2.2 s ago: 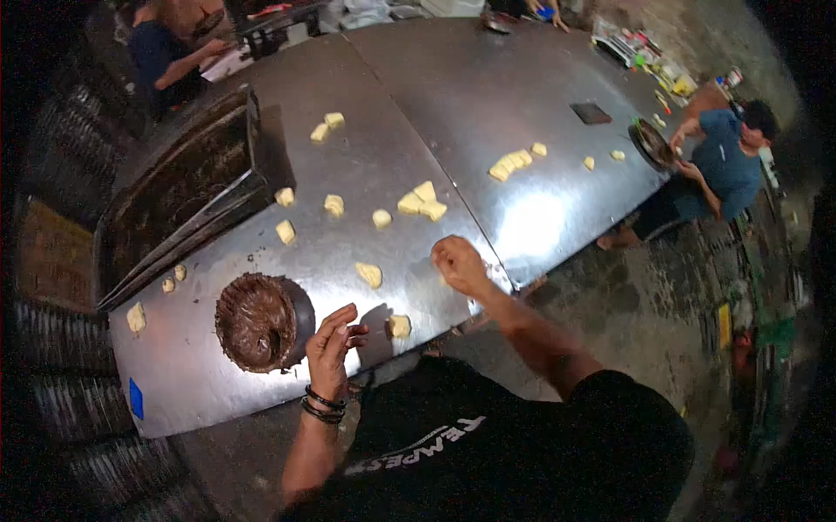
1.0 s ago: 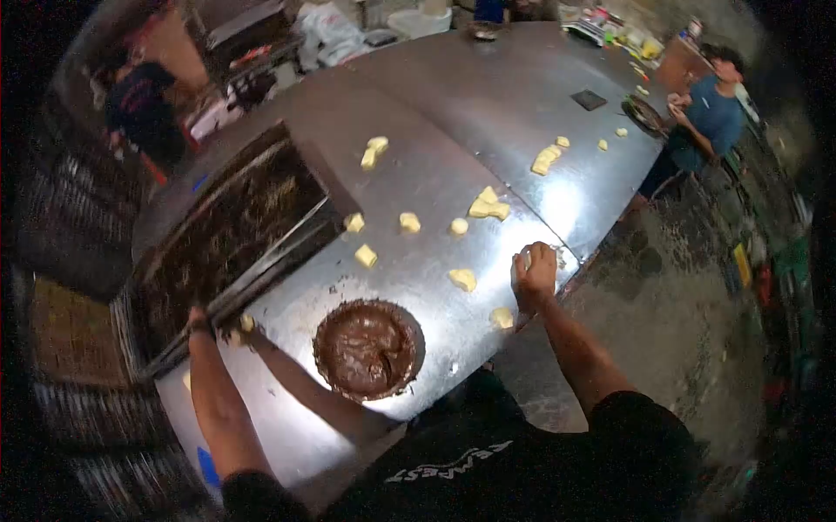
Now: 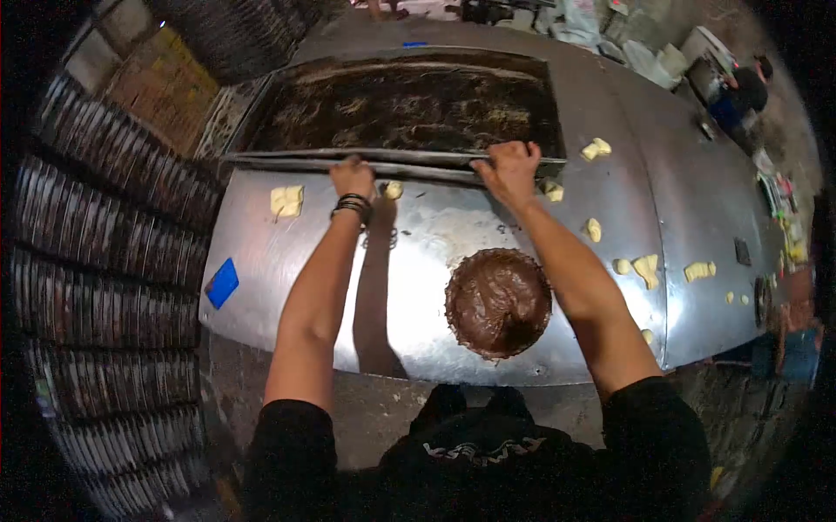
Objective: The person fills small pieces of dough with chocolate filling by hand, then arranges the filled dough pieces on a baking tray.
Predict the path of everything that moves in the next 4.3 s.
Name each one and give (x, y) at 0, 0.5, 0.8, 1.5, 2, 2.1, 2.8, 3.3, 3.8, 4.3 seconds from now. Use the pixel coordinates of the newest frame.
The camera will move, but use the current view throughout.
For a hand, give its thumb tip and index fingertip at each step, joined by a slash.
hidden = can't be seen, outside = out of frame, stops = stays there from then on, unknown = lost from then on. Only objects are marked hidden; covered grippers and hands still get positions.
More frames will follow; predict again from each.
dark rectangular baking tray: (398, 111) (441, 131) (508, 162) (680, 161) (697, 183) (699, 187) (730, 218) stops
pale dough piece: (600, 307) (600, 307) (600, 307) (600, 307) (600, 307) (600, 307) (600, 307) (600, 307) (584, 333) (542, 438)
left hand: (363, 164)/(357, 158) (330, 152)/(359, 162) (401, 182)/(420, 185) (720, 182)/(715, 182) (735, 204)/(728, 205) (737, 209)/(731, 211) (784, 326)/(781, 322) (516, 335)/(481, 324) (562, 330)/(556, 312) (522, 423)/(502, 390)
right hand: (475, 164)/(489, 153) (563, 197)/(586, 184) (634, 259)/(654, 240) (706, 340)/(714, 334) (704, 339)/(707, 330) (702, 338)/(705, 329) (703, 337)/(712, 328) (685, 302)/(685, 292) (585, 339)/(586, 323) (549, 438)/(514, 417)

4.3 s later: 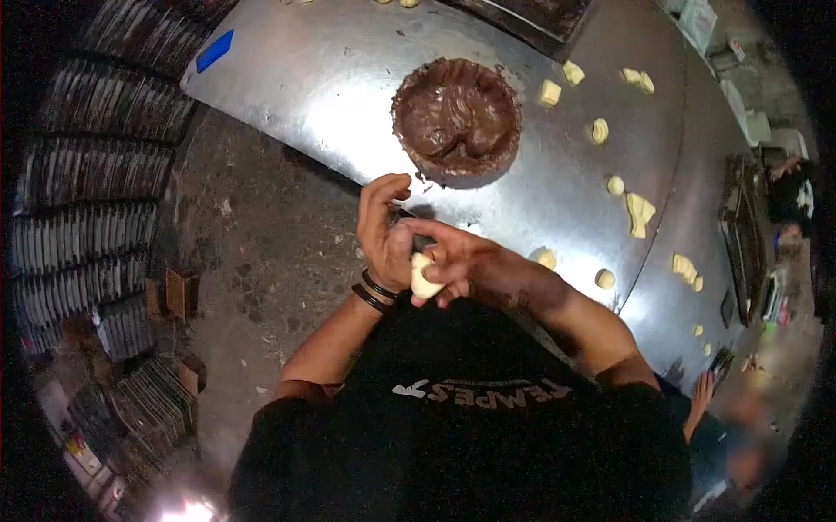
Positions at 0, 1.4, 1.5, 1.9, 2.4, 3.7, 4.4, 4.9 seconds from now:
pale dough piece: (423, 275) (501, 212) (497, 231) (520, 207) (582, 194) (590, 217) (607, 196) (618, 183)
pale dough piece: (598, 130) (598, 130) (598, 130) (598, 130) (598, 130) (598, 130) (589, 130) (413, 246)
left hand: (399, 219)/(401, 175) (473, 201)/(479, 195) (466, 219)/(475, 212) (511, 221)/(523, 208) (447, 138)/(471, 140) (282, 190)/(287, 192) (313, 265)/(308, 254) (408, 174)/(404, 160)
right hand: (427, 270)/(404, 230) (522, 219)/(509, 196) (525, 231)/(512, 214) (525, 217)/(528, 205) (572, 217)/(577, 207) (597, 202)/(597, 203) (591, 134)/(599, 128) (421, 237)/(414, 182)

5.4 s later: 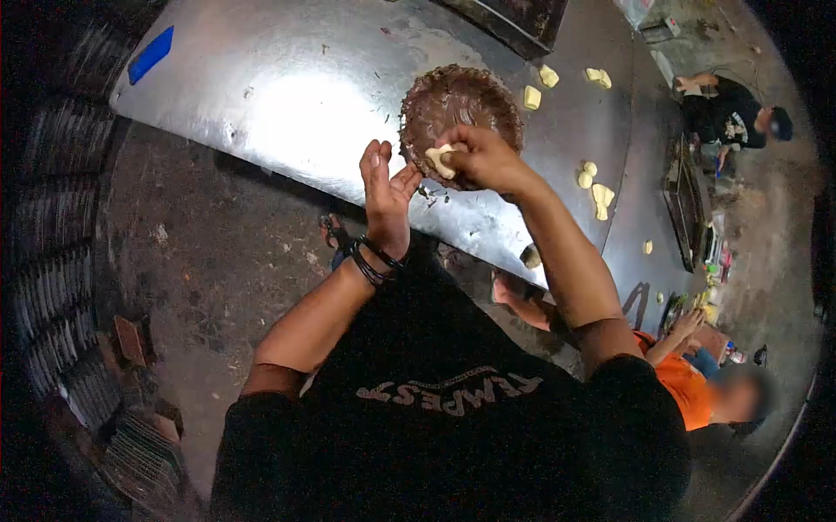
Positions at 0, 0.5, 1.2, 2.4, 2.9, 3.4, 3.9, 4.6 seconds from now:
pale dough piece: (441, 161) (513, 209) (509, 191) hidden (586, 181) stops
pale dough piece: (532, 98) (532, 98) (532, 98) (532, 98) (532, 98) (479, 190) (433, 147) (496, 182)
left hand: (372, 156)/(379, 141) (513, 211)/(520, 203) (540, 233)/(540, 202) (300, 317)/(300, 320) (267, 234)/(269, 236) (505, 204)/(490, 183) (370, 178)/(375, 157) (502, 181)/(507, 175)
right hand: (445, 156)/(440, 145) (551, 231)/(527, 193) (532, 209)/(534, 196) (569, 205)/(571, 196) (552, 116)/(558, 105) (524, 213)/(522, 185) (453, 174)/(434, 146) (533, 197)/(514, 162)

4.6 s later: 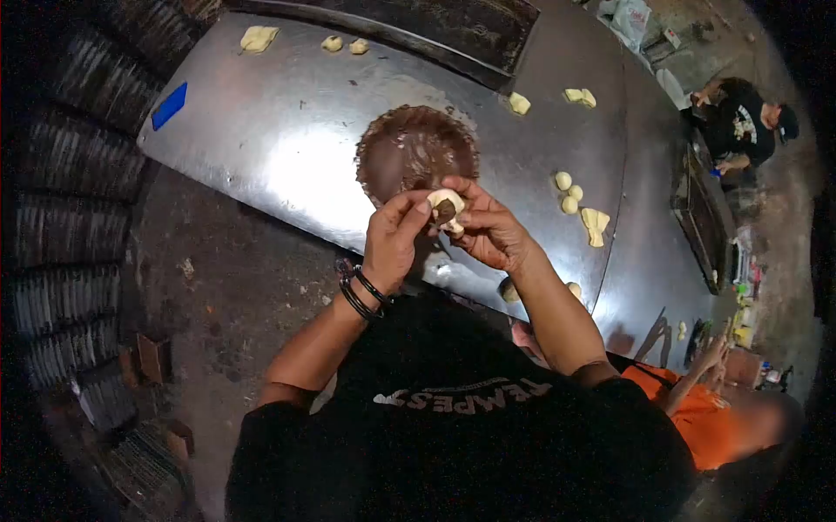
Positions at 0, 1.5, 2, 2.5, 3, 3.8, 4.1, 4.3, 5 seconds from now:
pale dough piece: (447, 210) hidden (574, 184) (559, 193) stops
chocolate-smeared dough piece: (358, 46) (358, 46) (358, 46) (358, 46) (356, 47) (341, 46) (335, 46) (276, 59) (210, 53)
chocolate-smeared dough piece: (332, 43) (332, 43) (332, 43) (332, 43) (332, 43) (329, 45) (327, 45) (265, 60) (199, 57)
left hand: (423, 203)/(437, 198) (442, 281)/(450, 283) (438, 267)/(448, 273) (283, 164)/(300, 167) (219, 219)/(230, 216) (213, 220)/(225, 213) (192, 193)/(202, 187) (167, 151)/(178, 147) (141, 127)/(150, 124)
right hand: (464, 216)/(446, 186) (537, 228)/(537, 220) (573, 192)/(583, 184) (453, 82)/(455, 77) (356, 47)/(361, 32) (324, 45)/(343, 30) (318, 46)/(333, 25) (250, 61)/(267, 32) (244, 25)/(257, 14)

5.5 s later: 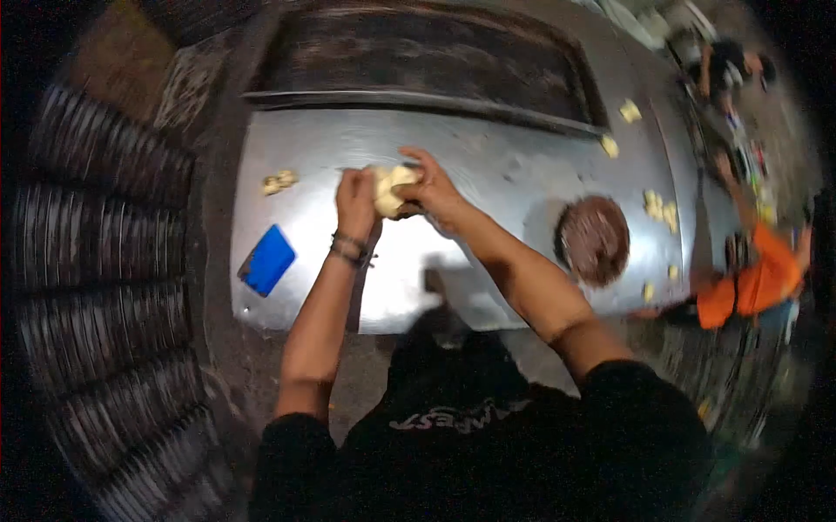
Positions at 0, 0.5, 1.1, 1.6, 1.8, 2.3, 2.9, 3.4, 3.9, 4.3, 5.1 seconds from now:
pale dough piece: (648, 291) (648, 291) (648, 291) (648, 291) (648, 291) (648, 291) (648, 291) (648, 291) (648, 291) (649, 287) (672, 277)
large clump of dough: (392, 191) (483, 269) (470, 265) stops
pale dough piece: hidden (649, 283) (621, 354) (585, 256) (588, 263) (658, 276) (662, 257) (651, 250) (650, 253) (649, 256) (670, 270)
left hand: (371, 175)/(372, 178) (511, 284)/(484, 257) (630, 319)/(618, 301) (562, 286)/(547, 263) (566, 283)/(549, 259) (659, 277)/(656, 268) (671, 274)/(666, 260) (664, 290)/(664, 281) (654, 318)/(648, 307) (659, 292)/(654, 283) (687, 271)/(681, 275)
right hand: (395, 191)/(401, 160) (654, 295)/(652, 279) (642, 351)/(622, 324) (594, 263)/(590, 252) (593, 263)/(585, 253) (673, 281)/(662, 262) (662, 261)/(659, 253) (660, 259)/(656, 256) (650, 241)/(651, 240) (652, 254)/(654, 249) (689, 284)/(677, 266)

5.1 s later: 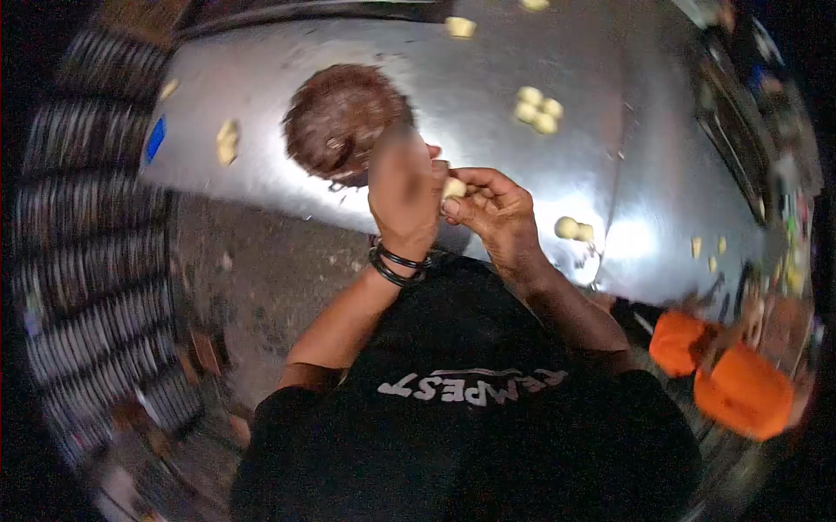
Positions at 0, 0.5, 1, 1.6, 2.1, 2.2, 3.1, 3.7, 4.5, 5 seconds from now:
pale dough piece: (453, 189) (305, 171) (308, 138) (482, 193) (512, 203) (507, 195) (538, 204) (554, 208) (581, 206) (581, 206)
large clump of dough: (227, 141) (227, 141) (227, 141) (227, 141) (227, 141) (227, 141) (227, 141) (208, 147) (503, 214) (525, 140)
pale dough piece: hidden hidden hidden hidden hidden hidden hidden hidden (628, 179) (534, 197)
left hand: (435, 164)/(435, 175) (264, 202)/(275, 182) (234, 174)/(258, 151) (456, 191)/(456, 179) (508, 217)/(515, 195) (501, 218)/(506, 197) (237, 161)/(237, 157) (201, 139)/(202, 135) (528, 205)/(526, 184) (516, 158)/(509, 144)
right hand: (459, 203)/(455, 166) (300, 183)/(288, 166) (307, 130)/(301, 121) (515, 198)/(495, 179) (516, 206)/(515, 189) (513, 206)/(514, 189) (507, 204)/(505, 201) (559, 195)/(555, 194) (622, 189)/(620, 174) (533, 207)/(533, 183)

